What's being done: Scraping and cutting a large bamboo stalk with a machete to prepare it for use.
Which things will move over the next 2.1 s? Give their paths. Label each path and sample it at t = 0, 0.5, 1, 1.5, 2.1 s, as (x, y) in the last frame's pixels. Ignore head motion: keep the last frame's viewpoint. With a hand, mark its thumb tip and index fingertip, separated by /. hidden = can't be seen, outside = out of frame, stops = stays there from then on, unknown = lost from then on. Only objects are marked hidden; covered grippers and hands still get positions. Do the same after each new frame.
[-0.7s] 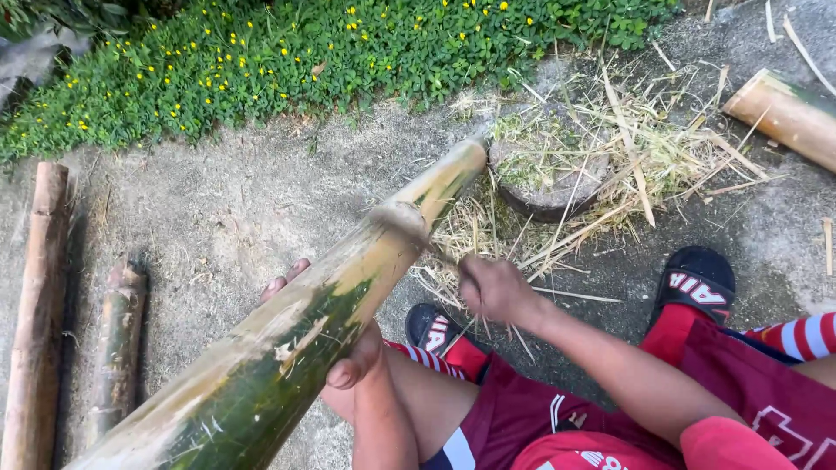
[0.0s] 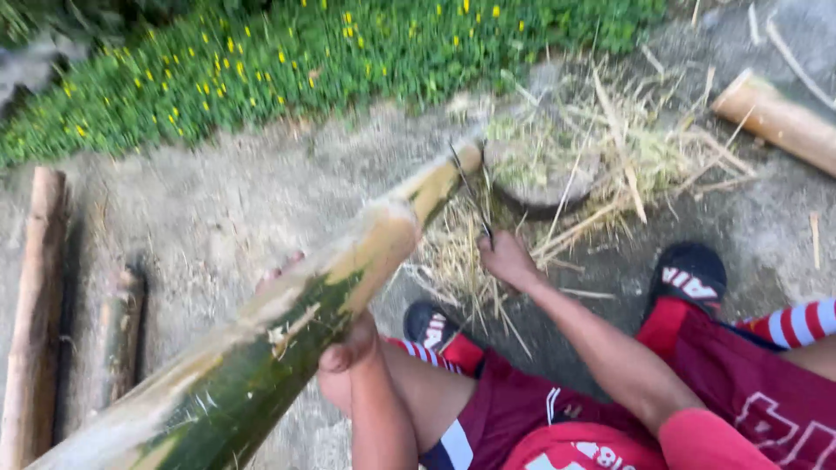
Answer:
large green bamboo stalk: (303, 313) (301, 318) (283, 318) (302, 314) (300, 317)
machete: (472, 195) (446, 183) (470, 242) (412, 210) (419, 231)
left hand: (331, 357)/(275, 282) (316, 360)/(265, 289) (313, 358)/(244, 320) (336, 355)/(255, 314) (332, 366)/(292, 303)
right hand: (487, 252)/(491, 260) (478, 232)/(477, 238) (465, 258)/(466, 270) (453, 272)/(465, 288) (453, 271)/(465, 291)

